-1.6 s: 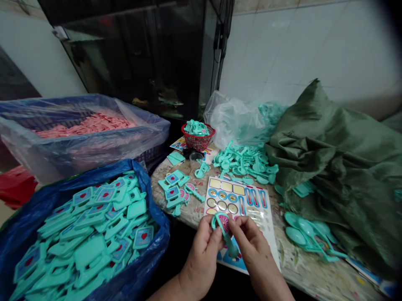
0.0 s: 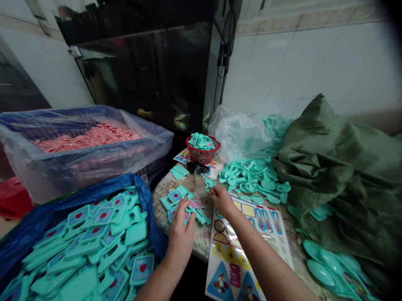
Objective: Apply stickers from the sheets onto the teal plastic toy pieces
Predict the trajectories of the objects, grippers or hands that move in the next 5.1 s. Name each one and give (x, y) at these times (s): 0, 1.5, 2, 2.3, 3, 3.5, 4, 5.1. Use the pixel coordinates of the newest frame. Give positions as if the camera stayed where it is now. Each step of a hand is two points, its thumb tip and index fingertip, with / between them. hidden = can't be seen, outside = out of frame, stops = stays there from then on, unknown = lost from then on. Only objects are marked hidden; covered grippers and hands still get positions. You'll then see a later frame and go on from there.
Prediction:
teal toy piece with half-round head: (209, 183) outside (225, 261) (246, 269) (246, 263) (242, 267) (244, 269) outside
sticker sheet with empty rectangles: (242, 249) (274, 297) (257, 266) (258, 264) (254, 261) (253, 256) (254, 261) (251, 247)
left hand: (194, 214)/(191, 201) outside (218, 254)/(215, 249) (239, 248)/(237, 250) (238, 246)/(234, 249) (237, 246)/(234, 253) (238, 246)/(234, 254) (253, 274)/(249, 262)
right hand: (209, 193)/(209, 196) outside (299, 281)/(288, 280) (265, 248)/(265, 251) (255, 245)/(262, 249) (259, 251)/(267, 255) (269, 258)/(279, 270) (263, 272)/(270, 281)

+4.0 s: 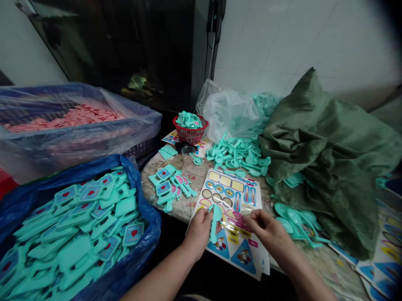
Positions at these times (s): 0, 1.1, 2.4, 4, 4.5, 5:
teal toy piece with half-round head: (215, 222) (227, 233) (213, 231) hidden hidden hidden
sticker sheet with empty rectangles: (229, 219) (226, 207) (226, 207) (237, 221) (243, 225) (242, 237)
sticker sheet with heart stickers: (240, 176) (240, 176) (240, 176) (205, 240) (213, 192) (208, 217)
left hand: (217, 209)/(214, 216) (224, 226)/(223, 219) (214, 219)/(211, 221) (197, 227)/(199, 232) (212, 242)/(212, 246) (208, 239)/(205, 235)
right hand: (242, 216)/(250, 224) (233, 225)/(240, 231) (226, 231)/(237, 237) (280, 265)/(283, 279) (277, 260)/(277, 260) (296, 265)/(286, 251)

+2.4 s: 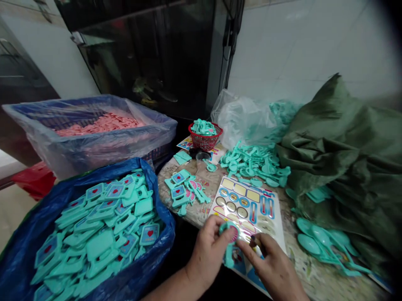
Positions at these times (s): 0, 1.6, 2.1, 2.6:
sticker sheet with empty rectangles: (239, 216) (254, 232) (261, 237) (259, 250)
sticker sheet with heart stickers: (268, 206) (219, 248) (228, 199) (223, 224)
left hand: (230, 227)/(227, 228) (212, 233)/(213, 240) (228, 251)/(227, 256) (223, 247)/(219, 243)
right hand: (243, 241)/(254, 249) (305, 287)/outside (302, 282)/(300, 282) (325, 291)/(312, 273)

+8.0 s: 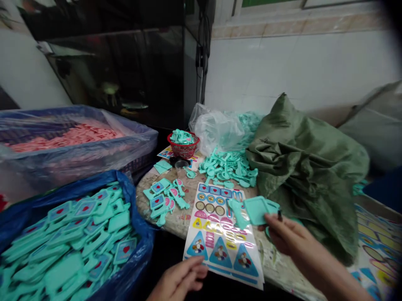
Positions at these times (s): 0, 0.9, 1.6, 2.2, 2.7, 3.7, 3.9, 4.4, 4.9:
sticker sheet with heart stickers: (222, 232) (222, 232) (222, 232) (222, 232) (222, 232) (222, 232) (217, 227) (213, 215) (213, 215)
teal square toy monitor piece: (251, 211) (196, 223) (200, 208) (198, 221) (198, 222) (198, 224) (198, 224) (195, 224) (202, 236)
left hand: (198, 273)/(204, 261) (197, 219)/(198, 214) (192, 207)/(192, 201) (195, 209)/(200, 209) (197, 213)/(199, 212) (199, 214)/(200, 214) (199, 214)/(200, 216) (189, 208)/(196, 211) (184, 214)/(202, 213)
right hand: (262, 214)/(261, 228) (223, 195)/(220, 197) (207, 207)/(209, 212) (213, 187)/(210, 191) (213, 190)/(213, 192) (206, 190)/(211, 194) (206, 183)/(212, 190) (214, 204)/(221, 211) (208, 230)/(216, 235)

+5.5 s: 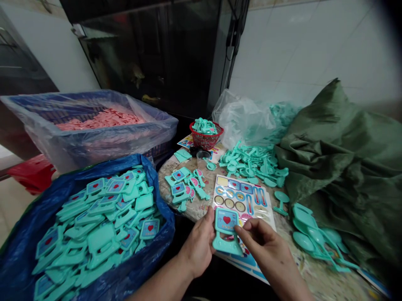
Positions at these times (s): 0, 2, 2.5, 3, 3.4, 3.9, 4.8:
sticker sheet with heart stickers: (242, 209) (242, 209) (242, 209) (242, 209) (242, 209) (242, 209) (243, 219)
teal square toy monitor piece: (227, 231) (125, 220) stops
teal square toy monitor piece: (305, 217) (305, 217) (305, 218) (298, 212) (228, 216) (224, 217) (222, 222)
left hand: (214, 207)/(230, 208) (192, 223)/(196, 215) unknown
right hand: (236, 228)/(243, 234) (260, 183)/(261, 188) (303, 223)/(309, 219) (313, 207)/(307, 214) (244, 211)/(236, 217) (244, 189)/(243, 190) (256, 175)/(261, 186)

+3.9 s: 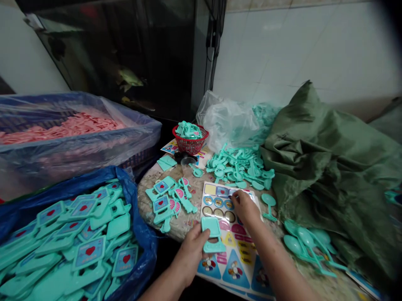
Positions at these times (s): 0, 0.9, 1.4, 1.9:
teal square toy monitor piece: (212, 234) (211, 241) (212, 242) (216, 251)
left hand: (213, 229)/(215, 227) (212, 235)/(216, 233) (202, 226)/(214, 226) (199, 233)/(217, 231)
right hand: (233, 196)/(232, 197) (244, 183)/(250, 194) (227, 236)/(233, 244) (228, 245)/(234, 249)

